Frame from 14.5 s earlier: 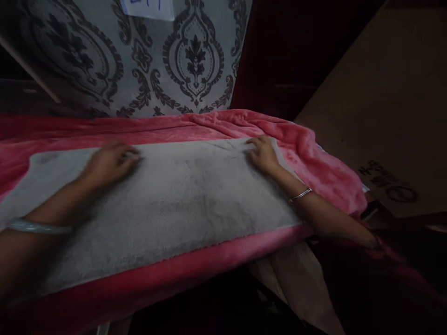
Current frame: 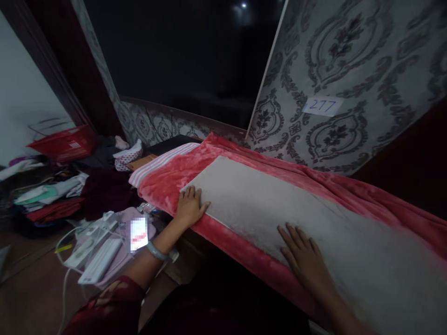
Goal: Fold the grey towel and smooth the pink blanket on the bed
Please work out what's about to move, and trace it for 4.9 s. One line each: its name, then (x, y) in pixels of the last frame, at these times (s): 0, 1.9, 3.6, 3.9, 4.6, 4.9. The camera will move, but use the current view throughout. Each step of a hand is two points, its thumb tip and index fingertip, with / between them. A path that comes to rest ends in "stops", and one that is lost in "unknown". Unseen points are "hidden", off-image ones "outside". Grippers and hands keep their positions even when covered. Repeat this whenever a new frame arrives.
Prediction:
left hand: (206, 201)/(199, 191) (238, 185)/(234, 179) (208, 169)/(206, 166) (200, 177)/(196, 179) (195, 180)/(194, 181) (194, 182)/(195, 182)
right hand: (283, 246)/(277, 228) (340, 239)/(344, 224) (315, 224)/(310, 211) (269, 219)/(265, 205) (234, 194)/(233, 182) (194, 204)/(196, 188)

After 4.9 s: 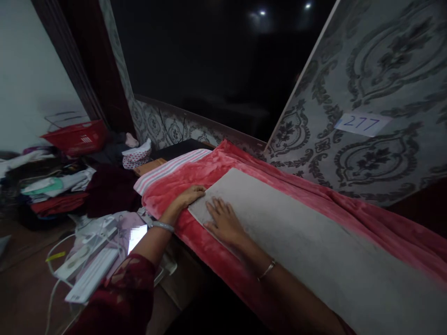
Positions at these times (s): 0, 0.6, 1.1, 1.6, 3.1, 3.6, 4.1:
grey towel: (307, 244) (307, 244) (307, 244) (307, 244) (307, 244) (320, 260) (336, 274)
left hand: (205, 196)/(206, 196) (211, 198)/(209, 197) (212, 200)/(213, 197) (210, 199)/(210, 198) (211, 196)/(209, 192) (216, 190)/(215, 186) (321, 239)/(325, 240)
right hand: (204, 224)/(206, 204) (212, 236)/(207, 219) (264, 218)/(269, 205) (226, 280)/(218, 250) unknown

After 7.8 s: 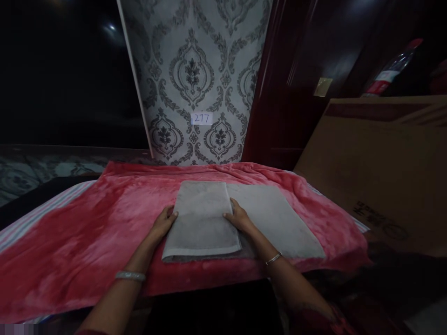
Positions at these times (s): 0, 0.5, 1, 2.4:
grey towel: (227, 221) (224, 222) (222, 225) (204, 216)
left hand: (179, 213)/(175, 207) (182, 208)/(173, 200) (182, 189)/(176, 185) unknown
right hand: (224, 216)/(229, 199) (226, 207)/(230, 193) (224, 190)/(227, 180) (207, 220)/(207, 205)

